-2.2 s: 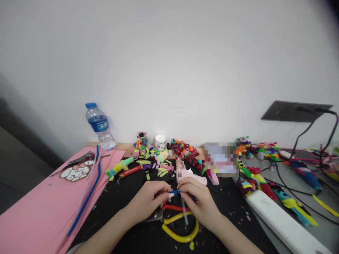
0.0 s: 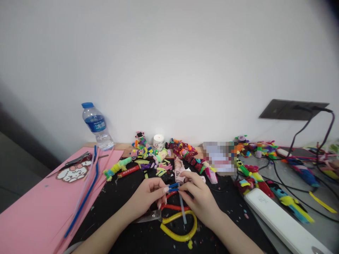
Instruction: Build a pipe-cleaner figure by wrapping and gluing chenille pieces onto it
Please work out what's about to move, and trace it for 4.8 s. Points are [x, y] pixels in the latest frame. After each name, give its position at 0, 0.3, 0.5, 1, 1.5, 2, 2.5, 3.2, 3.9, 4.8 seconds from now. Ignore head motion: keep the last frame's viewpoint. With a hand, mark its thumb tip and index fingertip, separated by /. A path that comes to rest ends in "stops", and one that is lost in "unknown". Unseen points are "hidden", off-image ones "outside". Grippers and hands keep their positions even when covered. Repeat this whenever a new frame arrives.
short folded blue pipe cleaner: [173, 188] [173, 188] [173, 188] [175, 189] [175, 191] [175, 191] [174, 190] [176, 196] [176, 196] [165, 172]
left hand: [172, 188]/[166, 196] [172, 188]/[166, 196] [171, 188]/[166, 197] [172, 189]/[168, 196] [172, 193]/[172, 197] [173, 193]/[172, 197] [174, 191]/[172, 198] [176, 201]/[174, 209] [174, 197]/[174, 209] [161, 178]/[163, 185]
right hand: [183, 189]/[179, 192] [182, 189]/[179, 192] [182, 190]/[179, 192] [185, 186]/[182, 187] [183, 188]/[184, 194] [184, 189]/[186, 197] [184, 190]/[184, 197] [185, 187]/[184, 193] [184, 187]/[182, 194] [192, 179]/[189, 169]

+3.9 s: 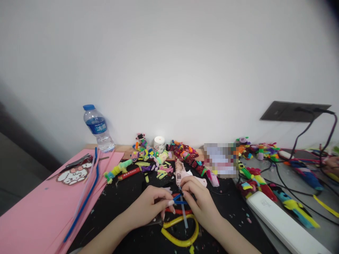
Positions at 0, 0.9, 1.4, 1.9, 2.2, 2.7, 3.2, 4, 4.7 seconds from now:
short folded blue pipe cleaner: [177, 200] [166, 175] [163, 174] stops
pink hot glue gun: [182, 174] [187, 177] [188, 181] [186, 184] [186, 183] [186, 182] [186, 182] [187, 180] [188, 179]
left hand: [175, 201]/[175, 213] [162, 181]/[164, 188] [160, 179]/[162, 186] stops
right hand: [185, 191]/[184, 197] [193, 182]/[190, 172] [187, 186]/[186, 184] [184, 189]/[185, 189] [184, 189]/[185, 189] [187, 188]/[187, 189] [186, 187]/[188, 189] [187, 186]/[188, 187] [188, 185]/[190, 187]

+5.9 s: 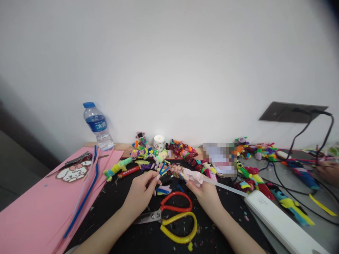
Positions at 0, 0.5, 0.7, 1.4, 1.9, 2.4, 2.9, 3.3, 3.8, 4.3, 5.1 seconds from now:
short folded blue pipe cleaner: [163, 171] [165, 172] [166, 174] [175, 190] [176, 192] [174, 193] stops
pink hot glue gun: [189, 175] [183, 176] [181, 177] [180, 173] stops
left hand: [159, 177]/[161, 182] [161, 178]/[162, 183] [163, 179]/[162, 186] [170, 192]/[169, 201] [172, 194]/[170, 204] [171, 194]/[169, 205] [170, 199]/[173, 193] [170, 196]/[173, 194] [170, 197]/[173, 198] [170, 196]/[172, 200] [170, 195]/[170, 201]
right hand: [189, 180]/[187, 180] [191, 182]/[189, 169] [191, 184]/[187, 168] [183, 191]/[176, 179] [183, 191]/[176, 188] [183, 190]/[176, 191] stops

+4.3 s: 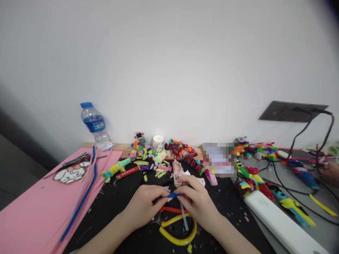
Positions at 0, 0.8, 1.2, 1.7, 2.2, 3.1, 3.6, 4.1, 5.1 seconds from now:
right hand: [181, 194]/[175, 194] [181, 194]/[175, 194] [181, 194]/[175, 194] [181, 193]/[175, 191] [182, 191]/[179, 187] [181, 193]/[178, 194] [179, 194]/[175, 191] [179, 194]/[174, 194] [180, 194]/[176, 194]

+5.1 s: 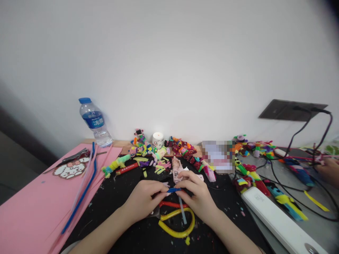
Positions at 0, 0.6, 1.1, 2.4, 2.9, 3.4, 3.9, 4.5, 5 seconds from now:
left hand: [167, 191]/[169, 197] [168, 191]/[169, 198] [168, 191]/[166, 198] [167, 190]/[169, 194] [166, 190]/[170, 189] [167, 192]/[172, 190] [167, 192]/[172, 193] [168, 193]/[171, 195] [167, 193]/[170, 196]

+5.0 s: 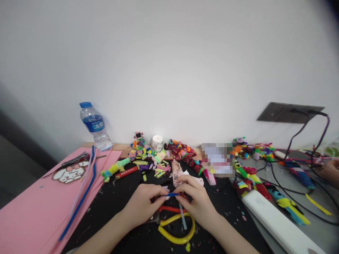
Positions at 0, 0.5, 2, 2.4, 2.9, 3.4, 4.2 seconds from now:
left hand: [167, 197]/[169, 201] [167, 198]/[171, 201] [165, 192]/[170, 194] [164, 191]/[170, 195] [164, 192]/[170, 192] [165, 192]/[171, 192] [166, 196]/[171, 196]

